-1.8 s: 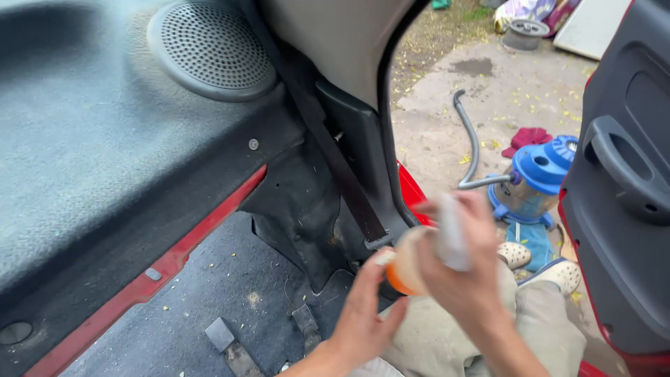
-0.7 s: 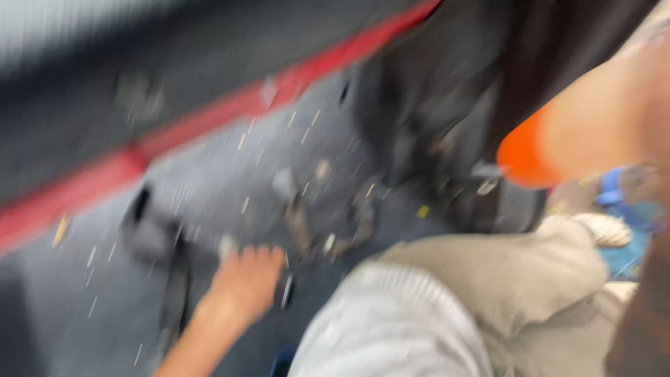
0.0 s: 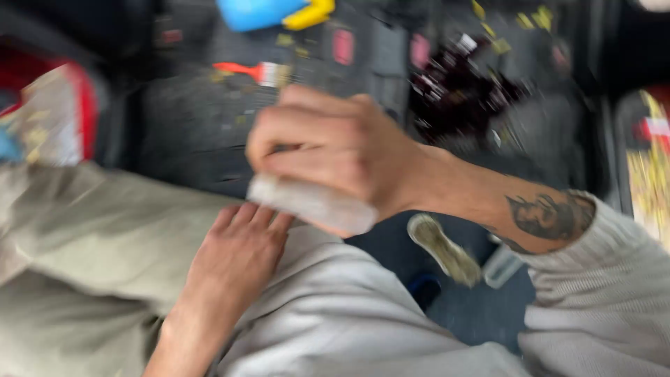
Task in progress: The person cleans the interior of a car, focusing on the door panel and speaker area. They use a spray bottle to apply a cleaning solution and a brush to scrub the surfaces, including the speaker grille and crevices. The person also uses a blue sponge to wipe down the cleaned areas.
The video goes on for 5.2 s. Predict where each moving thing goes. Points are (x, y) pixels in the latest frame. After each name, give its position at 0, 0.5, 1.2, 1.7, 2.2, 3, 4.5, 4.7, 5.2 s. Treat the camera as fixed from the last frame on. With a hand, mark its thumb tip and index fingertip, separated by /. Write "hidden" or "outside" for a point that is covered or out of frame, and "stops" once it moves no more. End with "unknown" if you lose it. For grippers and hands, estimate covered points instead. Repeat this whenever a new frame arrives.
translucent spray bottle with orange liquid: (310, 203) outside outside outside outside outside outside outside outside
orange-handled paintbrush: (254, 72) (254, 72) (254, 72) (254, 72) outside outside outside outside outside
left hand: (272, 235)/(278, 217) (293, 349)/(293, 331) outside outside outside outside unknown
right hand: (286, 198)/(283, 182) outside outside outside outside outside outside outside outside

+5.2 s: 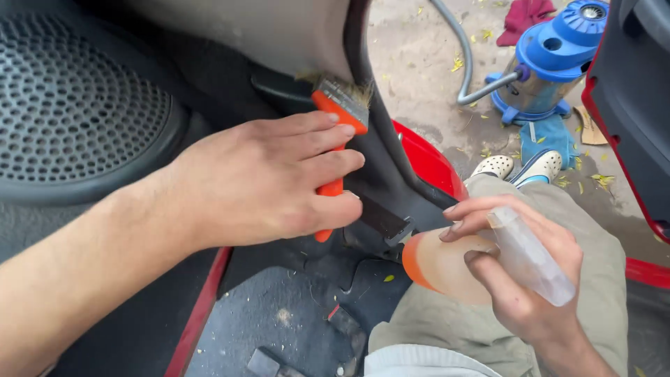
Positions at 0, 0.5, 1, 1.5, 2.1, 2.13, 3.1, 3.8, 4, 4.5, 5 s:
translucent spray bottle with orange liquid: (471, 265) (477, 272) (481, 270) (479, 270) (485, 280) (485, 280) (491, 276) (402, 194) (380, 192) (443, 226) (479, 247)
orange-handled paintbrush: (335, 147) (321, 133) (355, 149) (376, 159) (367, 145) (371, 148) (388, 156) (294, 100) (264, 77) (349, 151) (351, 160)
left hand: (319, 215)/(313, 197) (308, 206)/(309, 173) (337, 207)/(332, 206) (355, 238)/(348, 219) (335, 222)/(342, 214) (337, 223)/(344, 215) (350, 223)/(348, 215) (256, 136)/(274, 137) (285, 101)/(306, 88) (345, 147)/(336, 141) (327, 129)/(339, 123)
right hand: (486, 269)/(467, 241) (492, 268)/(473, 240) (494, 271)/(480, 245) (489, 271)/(473, 245) (500, 275)/(487, 249) (499, 274)/(486, 248) (500, 267)/(484, 243) (373, 155)/(391, 152) (356, 139)/(377, 143) (443, 173)/(446, 176) (499, 194)/(492, 193)

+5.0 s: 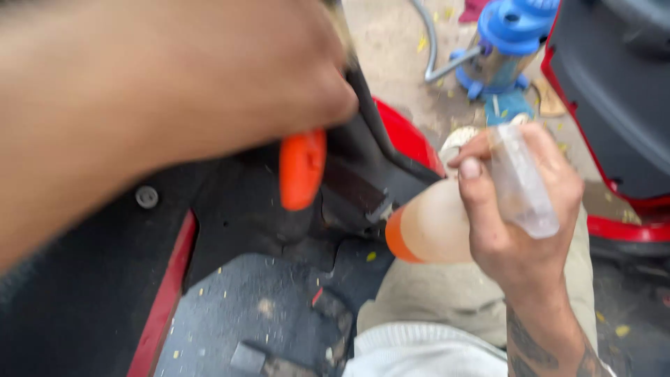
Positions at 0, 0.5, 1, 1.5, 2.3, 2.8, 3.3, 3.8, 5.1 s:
translucent spray bottle with orange liquid: (452, 215) (447, 213) (440, 220) (454, 225) (452, 236) (442, 234) (437, 250) (444, 247) (454, 261)
orange-handled paintbrush: (309, 131) (319, 138) (295, 123) (323, 145) (217, 89) (91, 41) (127, 79) (109, 58) (138, 70)
left hand: (281, 101)/(294, 94) (293, 125)/(297, 118) (299, 134)/(303, 128) (309, 134)/(302, 128) (225, 109)/(239, 100) (35, 52)/(85, 34) (149, 94)/(161, 90) (109, 73)/(125, 67) (88, 44)/(116, 36)
right hand: (468, 157)/(461, 157) (454, 165)/(449, 162) (444, 175)/(439, 174) (453, 180)/(446, 177) (463, 201)/(452, 187) (456, 208)/(443, 193) (448, 220)/(434, 204) (452, 220)/(438, 204) (466, 235)/(452, 219)

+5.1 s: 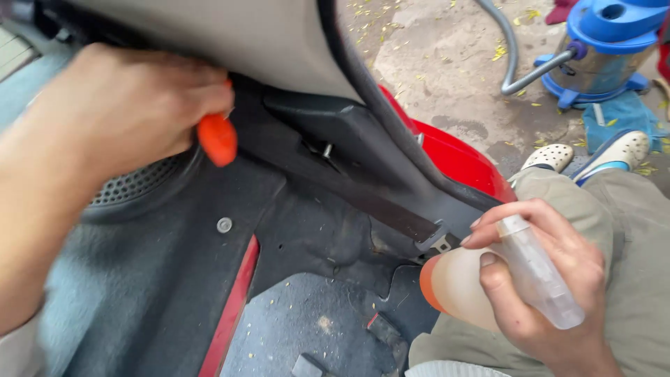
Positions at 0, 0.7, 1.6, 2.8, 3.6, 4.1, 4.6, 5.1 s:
translucent spray bottle with orange liquid: (482, 283) (491, 285) (446, 269) (267, 209) (234, 243) (215, 182) (324, 233) (331, 190)
orange-handled paintbrush: (218, 126) (322, 163) (214, 163) outside outside outside outside outside
left hand: (188, 111)/(205, 104) (310, 153)/(322, 143) (204, 172)/(234, 148) outside outside outside outside outside
right hand: (494, 258)/(479, 242) (504, 259)/(485, 243) (421, 224)/(429, 216) (114, 170)/(168, 173) (80, 217)/(149, 211) (53, 124)/(133, 129) (228, 192)/(250, 186) (243, 147)/(239, 132)

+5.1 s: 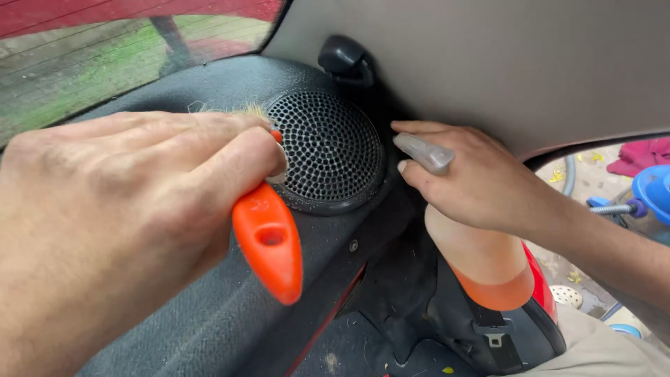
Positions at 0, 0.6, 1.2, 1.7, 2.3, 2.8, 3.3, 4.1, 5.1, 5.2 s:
translucent spray bottle with orange liquid: (471, 236) (421, 213) (465, 259) (433, 303) (470, 290) (487, 301) (463, 301) (472, 317) outside outside
orange-handled paintbrush: (260, 194) (265, 199) (257, 193) (226, 152) (326, 211) (295, 213) (346, 198) (309, 111) (322, 135) (348, 130)
left hand: (237, 168)/(245, 155) (232, 180)/(235, 175) (249, 189)/(258, 164) (272, 152)/(252, 139) (297, 227)/(347, 213) (266, 222)/(315, 208) (316, 204)/(339, 199) (311, 138)/(315, 129) (342, 135)/(348, 130) (343, 152)/(345, 142)
right hand: (408, 166)/(401, 149) (385, 148)/(382, 141) (405, 203)/(425, 210) (372, 258)/(400, 265) (445, 254)/(440, 244) (459, 255)/(455, 255) (452, 275)/(440, 266) (472, 307)/(448, 289) outside outside

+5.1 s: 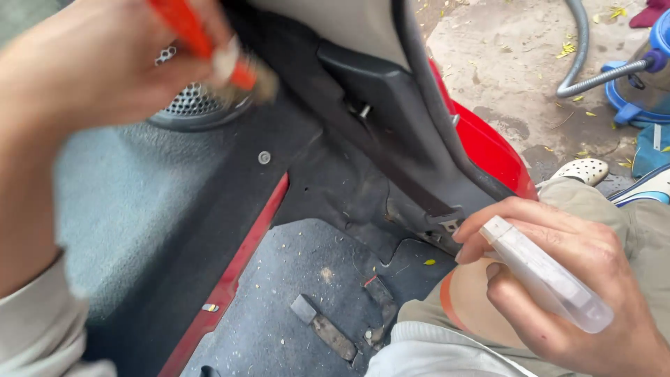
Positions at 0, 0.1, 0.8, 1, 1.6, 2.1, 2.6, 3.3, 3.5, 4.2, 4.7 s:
translucent spray bottle with orange liquid: (497, 295) (519, 309) outside outside outside (452, 240) (409, 156) (414, 155) (386, 147) (330, 126) (328, 96)
orange-handled paintbrush: (215, 52) (249, 46) (335, 367) (335, 367) (335, 367) (335, 367) hidden hidden hidden hidden hidden
blue oval scrub brush: hidden hidden outside outside outside (142, 100) (211, 80) (165, 66) (225, 104) (123, 20) (143, 33)
left hand: (233, 48)/(240, 42) (248, 70)/(250, 61) outside/(322, 375) outside outside (188, 129)/(118, 144) (229, 143)/(209, 87) (169, 121)/(161, 72) (204, 148)/(217, 112) (136, 79)/(140, 37) (161, 91)/(161, 35)
right hand: (504, 270)/(481, 255) (521, 293)/(495, 277) outside outside outside (432, 219)/(417, 215) (408, 144)/(402, 146) (412, 141)/(402, 145) (414, 96)/(411, 99) (278, 104)/(306, 110) (281, 64)/(301, 51)

